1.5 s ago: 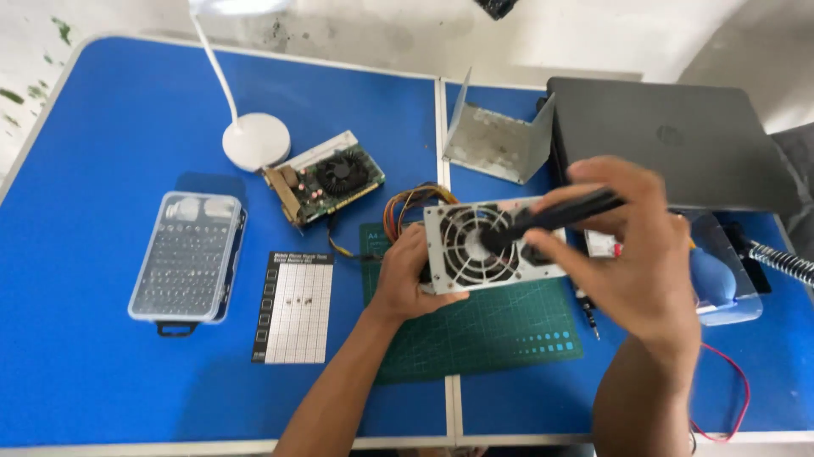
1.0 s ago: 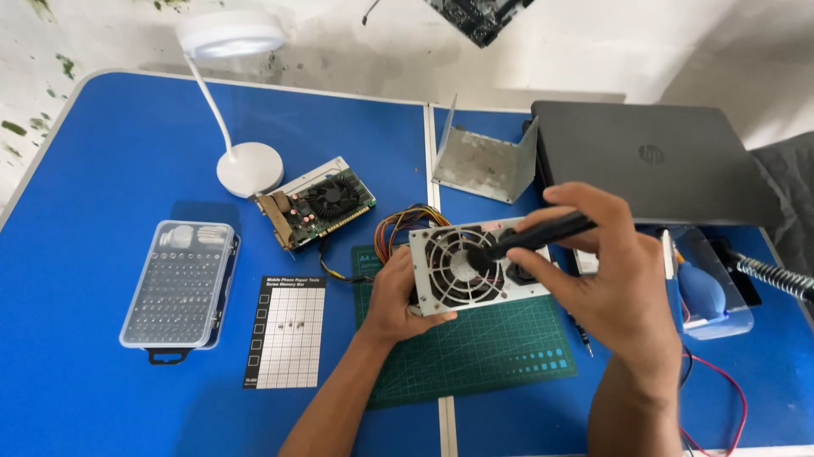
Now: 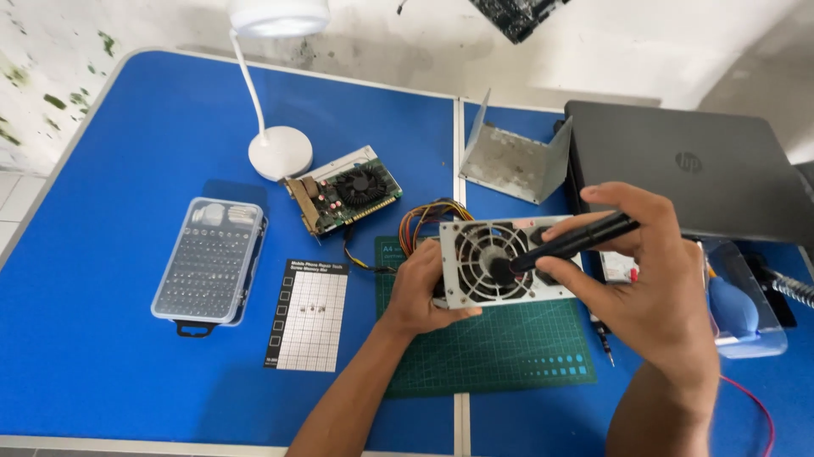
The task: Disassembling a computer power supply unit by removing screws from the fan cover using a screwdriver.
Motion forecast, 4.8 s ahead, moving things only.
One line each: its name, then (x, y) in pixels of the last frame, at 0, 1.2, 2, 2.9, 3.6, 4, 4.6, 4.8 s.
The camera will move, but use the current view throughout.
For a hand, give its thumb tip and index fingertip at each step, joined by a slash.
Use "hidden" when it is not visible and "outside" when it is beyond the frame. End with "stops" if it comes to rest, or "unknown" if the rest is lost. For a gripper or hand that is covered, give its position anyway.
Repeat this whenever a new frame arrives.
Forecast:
black cleaning brush: (566, 244) (569, 248) (566, 252) (586, 247) (588, 249) (582, 252) (582, 260) (581, 261)
right hand: (548, 262)/(590, 191) (548, 267)/(590, 195) (547, 268)/(577, 200) (560, 267)/(603, 200) (565, 267)/(602, 197) (561, 267)/(596, 200) (563, 273)/(591, 203) (562, 281)/(588, 208)

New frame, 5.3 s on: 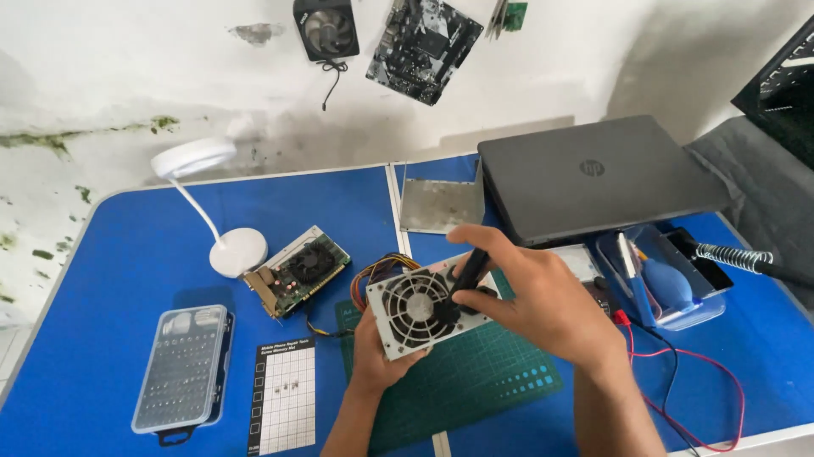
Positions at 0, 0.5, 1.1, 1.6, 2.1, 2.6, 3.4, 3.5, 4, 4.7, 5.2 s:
right hand: (459, 302)/(451, 240) (465, 299)/(453, 237) (457, 292)/(449, 227) (457, 297)/(447, 234) (458, 295)/(446, 234) (460, 296)/(448, 233) (460, 295)/(450, 234) (459, 294)/(449, 234) (460, 293)/(451, 230) (463, 292)/(449, 229) (457, 285)/(448, 225)

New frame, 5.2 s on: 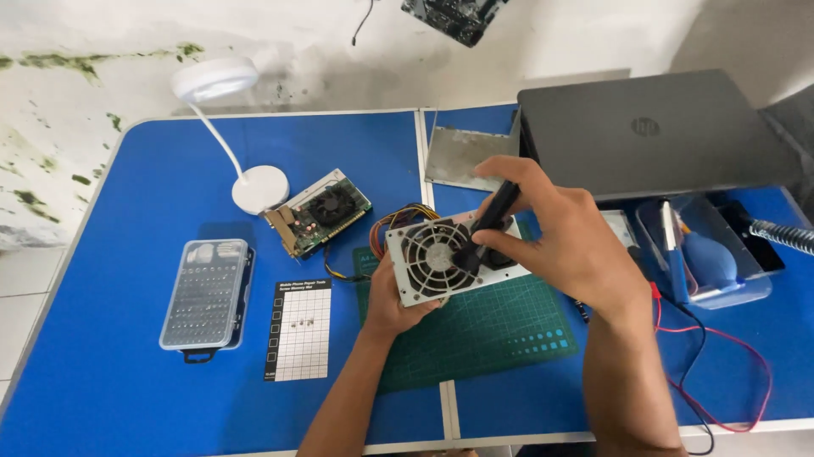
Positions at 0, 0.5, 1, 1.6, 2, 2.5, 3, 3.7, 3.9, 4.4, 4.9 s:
black cleaning brush: (488, 223) (484, 217) (483, 222) (492, 203) (486, 205) (486, 212) (488, 214) (484, 212) (487, 206) (484, 203) (483, 211)
right hand: (480, 240)/(478, 174) (474, 236)/(474, 177) (475, 239)/(470, 174) (488, 221)/(495, 145) (478, 225)/(483, 156) (483, 229)/(481, 161) (483, 229)/(482, 166) (480, 228)/(479, 167) (484, 222)/(490, 156) (478, 222)/(489, 154) (475, 231)/(478, 166)

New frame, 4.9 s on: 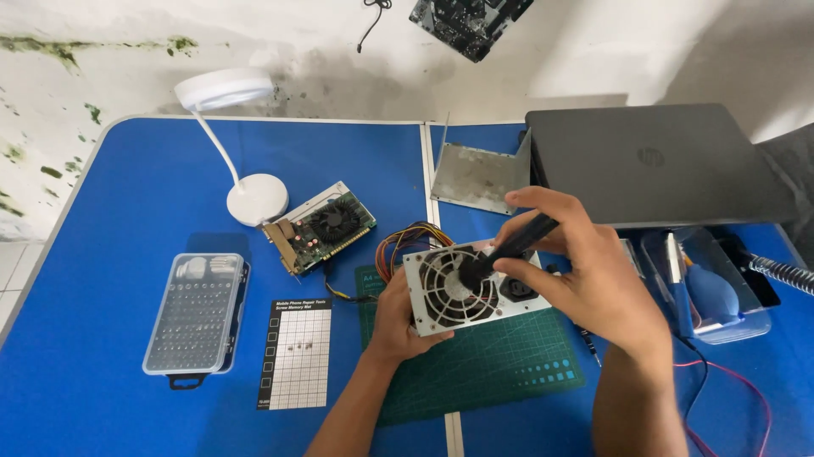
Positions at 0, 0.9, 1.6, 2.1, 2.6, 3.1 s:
black cleaning brush: (511, 246) (492, 259) (497, 258) (499, 253) (495, 256) (492, 256)
right hand: (500, 266)/(510, 200) (483, 279)/(484, 208) (491, 276)/(484, 204) (489, 274)/(489, 202) (485, 279)/(484, 203) (481, 277)/(481, 203)

